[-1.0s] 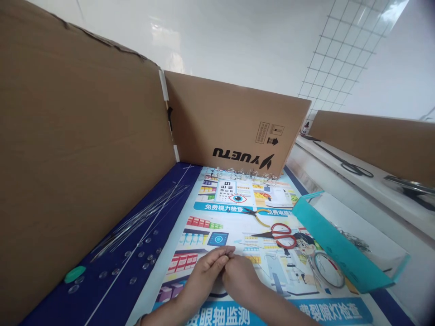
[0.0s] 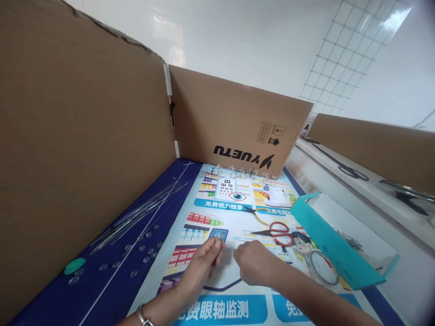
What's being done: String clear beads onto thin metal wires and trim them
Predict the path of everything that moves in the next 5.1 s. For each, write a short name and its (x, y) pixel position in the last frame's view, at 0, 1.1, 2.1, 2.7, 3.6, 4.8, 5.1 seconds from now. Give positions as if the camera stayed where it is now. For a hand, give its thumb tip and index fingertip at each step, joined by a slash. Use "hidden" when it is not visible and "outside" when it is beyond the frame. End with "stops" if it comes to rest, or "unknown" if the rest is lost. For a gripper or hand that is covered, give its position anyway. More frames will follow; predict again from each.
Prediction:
left hand: (221, 240)/(225, 250) (225, 239)/(222, 250) (231, 248)/(226, 258) (230, 247)/(227, 258) (223, 240)/(224, 253) (234, 259)/(229, 277) (232, 258)/(236, 261)
right hand: (243, 267)/(241, 265) (234, 246)/(230, 248) (236, 234)/(236, 241) (240, 232)/(239, 238) (248, 225)/(249, 230) (224, 256)/(220, 258) (229, 248)/(225, 253)

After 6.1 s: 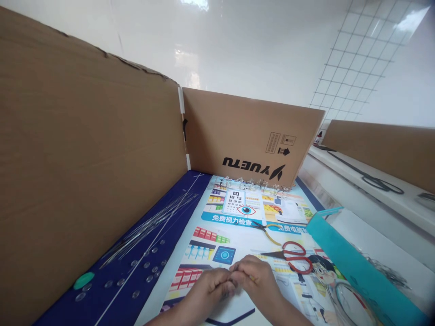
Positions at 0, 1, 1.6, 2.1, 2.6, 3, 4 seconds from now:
bundle of short metal wires: hidden (231, 321) (219, 324) (208, 322) stops
few long thin metal wires: hidden hidden hidden hidden (169, 206) (165, 208) (227, 202)
left hand: (235, 282)/(230, 299) outside (207, 313)/(206, 316) (153, 228)/(151, 224) (150, 223)/(148, 218) (146, 214)/(143, 216) (221, 236)/(221, 240)
right hand: (234, 273)/(230, 282) (238, 303)/(240, 308) (237, 325)/(231, 322) (235, 324)/(231, 323) (235, 323)/(230, 323) (235, 323)/(230, 323) (234, 318)/(232, 321)

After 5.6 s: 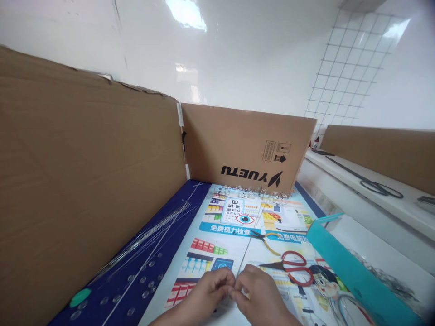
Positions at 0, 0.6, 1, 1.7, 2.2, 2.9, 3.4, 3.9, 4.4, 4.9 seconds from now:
red-handled scissors: (287, 266) (287, 266) (287, 266) (287, 266) (287, 266) (285, 267) (276, 286) (269, 312) (266, 318) outside
few long thin metal wires: (245, 251) (244, 253) (248, 252) (251, 252) (249, 254) (233, 241) (240, 249) (251, 272) (256, 282) (252, 293)
left hand: (231, 288)/(231, 292) (232, 290)/(234, 299) (233, 290)/(233, 298) (234, 287)/(232, 296) (232, 292)/(229, 299) (231, 276)/(226, 276) (232, 287)/(229, 284) (234, 318)/(234, 310) outside/(235, 324) outside
right hand: (236, 292)/(238, 294) (239, 286)/(239, 290) (239, 283)/(239, 289) (239, 282)/(239, 287) (234, 289)/(234, 293) (302, 272)/(279, 256) (273, 305)/(263, 282) outside/(260, 321) outside/(254, 324) outside

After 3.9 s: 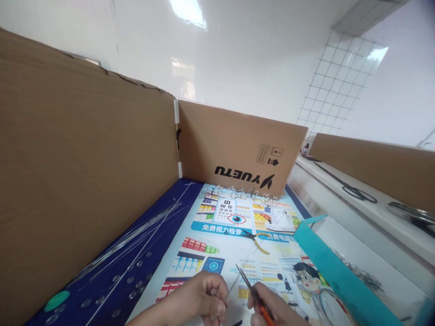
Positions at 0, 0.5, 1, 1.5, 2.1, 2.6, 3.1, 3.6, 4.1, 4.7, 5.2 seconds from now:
red-handled scissors: (260, 303) (258, 309) (252, 317) (245, 313) (239, 303) (241, 305) (239, 306) (241, 309) (285, 287) (295, 267) (291, 261)
few long thin metal wires: (242, 269) (246, 278) (243, 289) (233, 291) (227, 290) (228, 290) (227, 293) (225, 290) (232, 258) (232, 258) (240, 263)
left hand: (226, 311)/(226, 304) (227, 323)/(227, 317) outside outside (213, 324)/(211, 320) (214, 322)/(211, 319) (213, 325)/(210, 325) outside/(208, 322) (195, 276)/(195, 283) (196, 265)/(196, 267) (227, 268)/(223, 265)
right hand: (249, 321)/(250, 313) (249, 316)/(245, 315) outside outside outside/(237, 325) outside outside outside (283, 293)/(280, 286) (294, 270)/(293, 264) (289, 266)/(286, 258)

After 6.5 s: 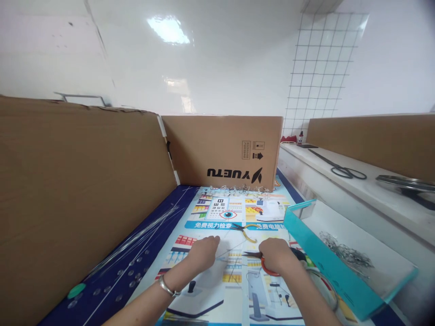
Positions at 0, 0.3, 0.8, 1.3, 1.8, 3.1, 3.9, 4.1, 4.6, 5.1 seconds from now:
red-handled scissors: (264, 257) (258, 255) (247, 254) (257, 255) (256, 255) (252, 257) (251, 256) (252, 256) (251, 257) (244, 255)
few long thin metal wires: (232, 249) (231, 248) (231, 245) (230, 241) (204, 231) (199, 237) (186, 232) (186, 238) (197, 236) (202, 236)
left hand: (211, 251)/(217, 246) (224, 248)/(218, 246) (224, 249)/(221, 245) (220, 251)/(218, 247) (197, 242)/(202, 244) (188, 255)/(190, 252) (185, 241)/(192, 244) (186, 251)/(190, 258) (198, 251)/(201, 255) (198, 256)/(202, 262)
right hand: (270, 260)/(265, 256) (263, 256)/(259, 254) (254, 257)/(250, 256) (263, 258)/(259, 256) (262, 257)/(258, 257) (259, 258)/(255, 257) (254, 260)/(253, 254) (256, 259)/(253, 254) (255, 259)/(253, 254) (253, 259)/(247, 252)

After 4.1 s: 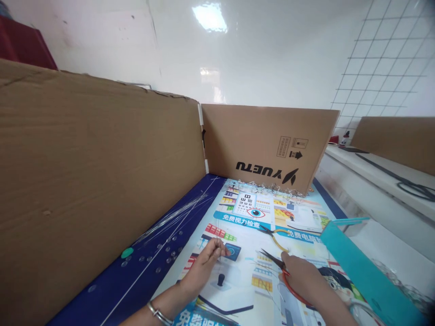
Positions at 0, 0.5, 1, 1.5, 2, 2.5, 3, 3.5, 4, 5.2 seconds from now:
red-handled scissors: (285, 268) (285, 269) (278, 265) (278, 266) (278, 266) (278, 266) (278, 266) (278, 266) (278, 266) (266, 301)
few long thin metal wires: (220, 232) (230, 232) (235, 233) (233, 236) (244, 239) (241, 240) (241, 238) (245, 242) (248, 244) (250, 257)
left hand: (221, 247)/(224, 254) (231, 249)/(235, 254) (232, 255)/(236, 262) (231, 263)/(234, 274) (233, 266)/(237, 271) (230, 266)/(228, 273) (231, 265)/(228, 273) (229, 272)/(232, 276) (233, 258)/(229, 270) (239, 270)/(244, 273)
right hand: (289, 272)/(285, 265) (288, 272)/(284, 265) (286, 272)/(279, 261) (229, 258)/(229, 274) (232, 260)/(231, 264) (231, 259)/(230, 264) (231, 260)/(231, 267) (237, 254)/(236, 258) (236, 251)/(236, 257) outside/(259, 307)

